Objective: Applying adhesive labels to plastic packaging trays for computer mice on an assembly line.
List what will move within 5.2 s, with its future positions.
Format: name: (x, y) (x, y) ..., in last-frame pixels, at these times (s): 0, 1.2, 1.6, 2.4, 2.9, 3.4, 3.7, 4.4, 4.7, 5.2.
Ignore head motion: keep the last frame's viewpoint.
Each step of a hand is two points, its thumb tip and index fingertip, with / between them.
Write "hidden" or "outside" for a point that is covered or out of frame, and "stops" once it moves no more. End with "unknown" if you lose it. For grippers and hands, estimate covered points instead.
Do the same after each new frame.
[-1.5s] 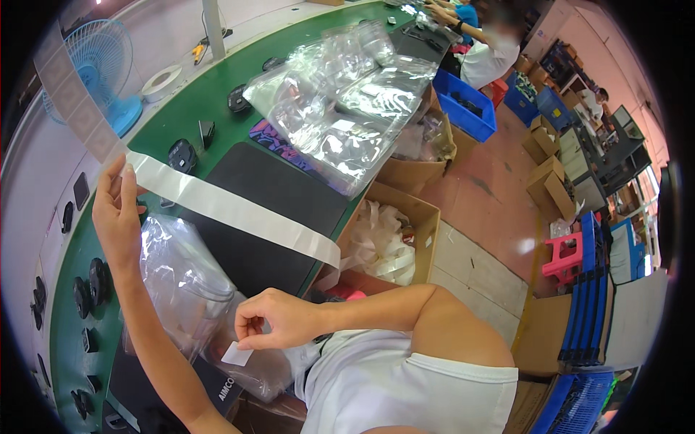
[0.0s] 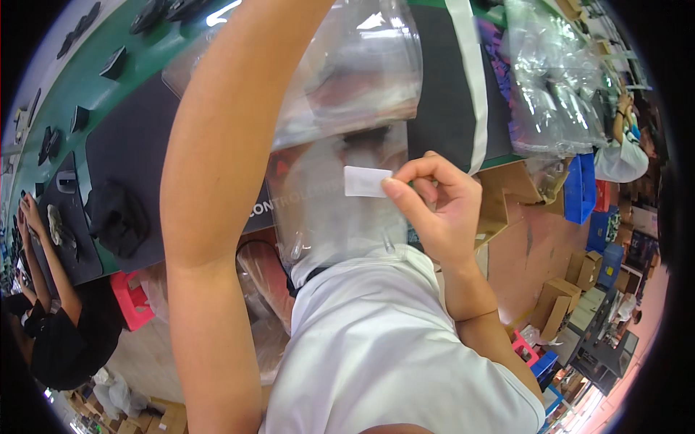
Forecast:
long white label backing strip: (469, 60) (398, 10) outside (581, 129) (541, 43) outside outside outside outside outside
small white adhesive label: (367, 182) (328, 157) (326, 210) hidden hidden hidden hidden hidden hidden hidden
stack of clear plastic trays: (342, 92) (342, 92) (342, 92) (314, 40) (349, 51) (415, 23) (415, 23) (356, 9) outside outside
right hand: (390, 180)/(399, 177) (339, 246)/(350, 155) (383, 253)/(367, 225) (392, 110)/(421, 70) (379, 67)/(383, 65) (483, 182)/(476, 131) (519, 98)/(519, 84) (345, 90)/(428, 2) (331, 74)/outside (336, 58)/(366, 38)

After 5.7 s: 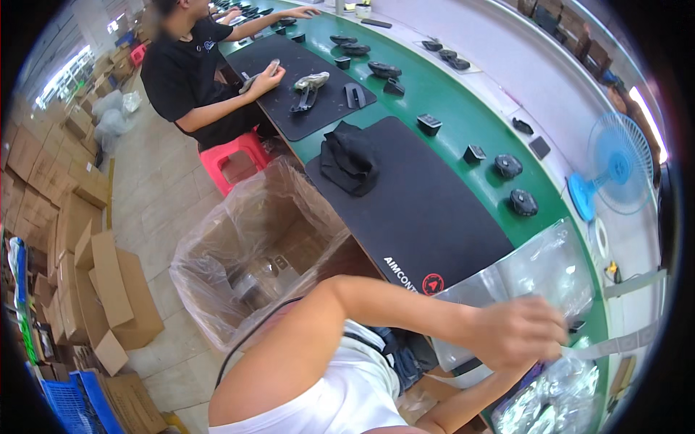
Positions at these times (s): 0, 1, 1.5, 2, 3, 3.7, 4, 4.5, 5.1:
long white label backing strip: (592, 350) (542, 345) (523, 371) (561, 319) (548, 362) (543, 363) outside (497, 320) (497, 320)
stack of clear plastic trays: (527, 282) (568, 269) (603, 297) (503, 342) (513, 350) (517, 349) (522, 346) stops
clear plastic clamshell tray: (462, 342) (461, 299) (442, 222) (442, 222) (450, 224) stops
left hand: (537, 351)/(550, 347) (457, 283)/(456, 278) (418, 214)/(418, 216) (419, 219)/(419, 213) (481, 351)/(531, 326) (533, 320)/(526, 318) (536, 320)/(529, 317) (540, 306)/(535, 313) (529, 319)/(530, 325)
right hand: (531, 313)/(529, 315) (613, 273)/(610, 259) (584, 327)/(587, 324) (480, 376)/(491, 363) (500, 386)/(518, 369) (522, 380)/(551, 380) outside (530, 413)/(532, 402) (567, 358)/(578, 350)

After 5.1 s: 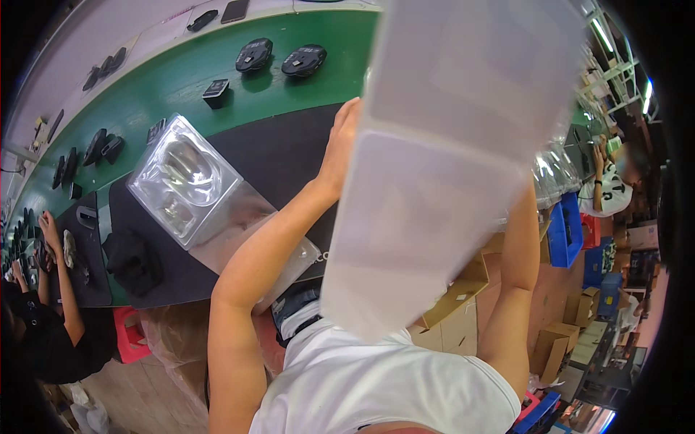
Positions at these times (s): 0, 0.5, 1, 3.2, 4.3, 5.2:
stack of clear plastic trays: (408, 159) (407, 157) (432, 143) (446, 128) (413, 129) (438, 147)
stack of clear plastic trays: (533, 146) (533, 146) hidden hidden (529, 125) (526, 142)
left hand: (382, 139)/(392, 137) (393, 153)/(390, 102) (411, 143)/(394, 89) (417, 114)/(435, 100) (380, 161)/(407, 121) (396, 192)/(415, 122)
right hand: (469, 109)/(468, 87) (418, 137)/(431, 91) (435, 125)/(442, 86) (153, 76)/(136, 61) (532, 133)/(540, 125) (519, 152)/(531, 145)

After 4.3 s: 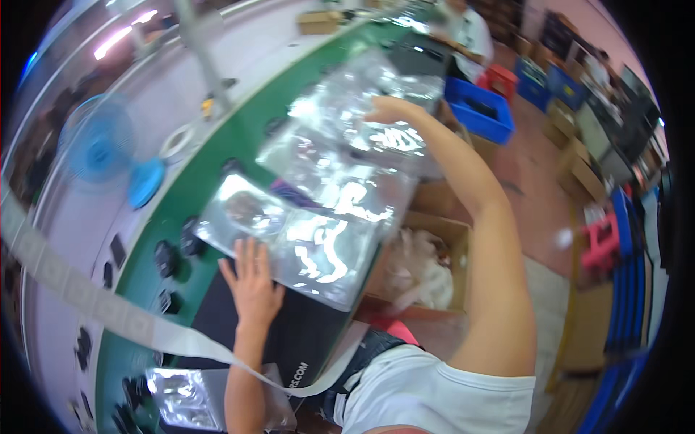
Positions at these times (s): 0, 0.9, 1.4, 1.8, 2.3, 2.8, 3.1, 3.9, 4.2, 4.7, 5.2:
stack of clear plastic trays: (285, 233) (315, 225) (313, 223) (318, 221) (322, 214) (329, 202) (336, 191) (352, 169) (357, 163) (364, 151) (372, 139)
stack of clear plastic trays: (331, 176) (331, 176) (331, 176) (331, 176) (362, 167) (366, 161) (371, 154) (385, 137) (384, 128) (391, 135) (398, 112)
stack of clear plastic trays: (364, 117) (380, 128) (382, 122) (389, 126) (390, 122) (389, 122) (392, 115) (397, 106) (398, 98) (399, 92) (413, 79)
left hand: (287, 276)/(272, 236) (313, 290)/(278, 231) (315, 296)/(280, 235) (326, 297)/(289, 236) (330, 293)/(291, 234) (341, 283)/(302, 225) (351, 272)/(312, 218) (374, 245)/(331, 196) (374, 232)/(334, 184) unknown
right hand: (380, 113)/(382, 95) (390, 137)/(397, 115) (401, 111)/(412, 93) (396, 131)/(415, 115) (403, 105)/(423, 89) (394, 105)/(404, 89) (398, 102)/(405, 87) (401, 90)/(412, 77) (412, 88)/(420, 73) (445, 89)/(441, 96) (465, 94)/(452, 94)

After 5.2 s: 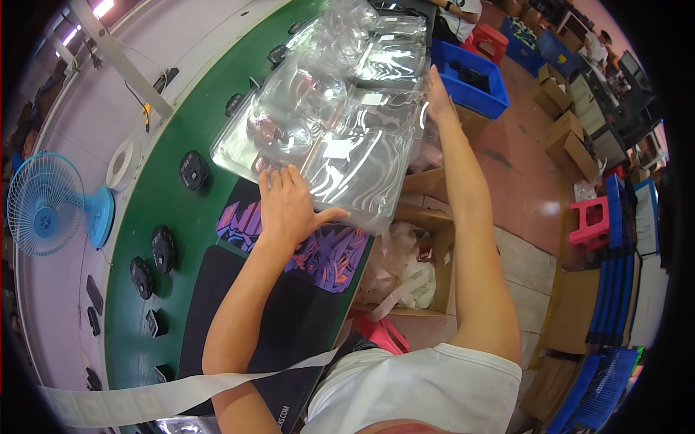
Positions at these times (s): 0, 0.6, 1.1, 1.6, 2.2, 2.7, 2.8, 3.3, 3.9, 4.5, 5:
long white label backing strip: (179, 394) (179, 394) (179, 394) (179, 394) (179, 394) (237, 410) (234, 426) (158, 421) (126, 386) hidden (210, 255)
stack of clear plastic trays: (315, 152) (318, 136) (318, 125) (316, 131) stops
clear plastic clamshell tray: (185, 427) (185, 427) (185, 427) (185, 427) (230, 424) (240, 405) (243, 402) (251, 410) stops
stack of clear plastic trays: (347, 103) (353, 93) (349, 84) hidden hidden hidden hidden hidden hidden hidden hidden
left hand: (341, 213)/(289, 166) (346, 189)/(295, 151) (344, 174)/(296, 138) (236, 242)/(220, 216) (193, 418)/(173, 424) (227, 381)/(199, 378) (232, 375)/(202, 370) (235, 363)/(217, 350) (222, 342)/(213, 333) (226, 346)/(222, 337) (218, 369)/(214, 360)
right hand: (435, 61)/(417, 60) (429, 69)/(410, 67) (428, 63)/(410, 61) (445, 128)/(437, 121) (310, 410)/(249, 374) (277, 407)/(259, 401) (274, 416)/(255, 410) (251, 429)/(206, 401) (138, 405)/(102, 409) unknown

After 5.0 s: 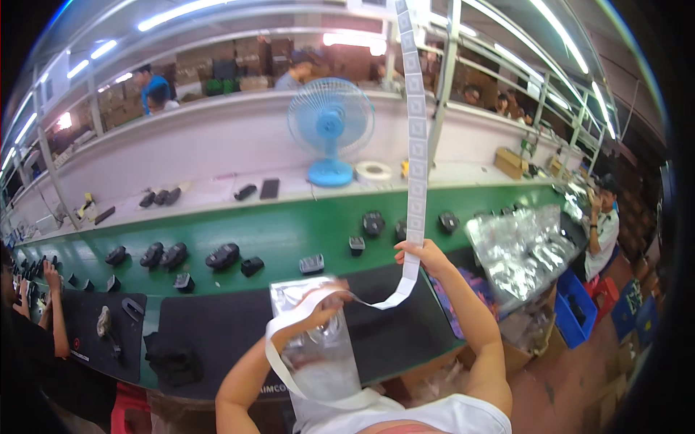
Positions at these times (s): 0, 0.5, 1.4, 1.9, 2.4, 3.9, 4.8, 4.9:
long white label backing strip: (413, 255) (411, 272) (394, 273) (381, 282) (376, 282) (384, 297) (398, 273) (398, 273)
left hand: (340, 301)/(347, 294) (404, 293)/(402, 285) (373, 273)/(379, 259) (384, 290)/(395, 268) (379, 290)/(391, 282) (387, 289)/(384, 309) (392, 289)/(403, 275) (392, 288)/(402, 276)
right hand: (403, 237)/(395, 242) (402, 235)/(391, 236) (415, 317)/(422, 307) (394, 302)/(389, 294) (550, 219)/(562, 221) (399, 300)/(399, 291) (409, 280)/(411, 276) (409, 280)/(410, 276)

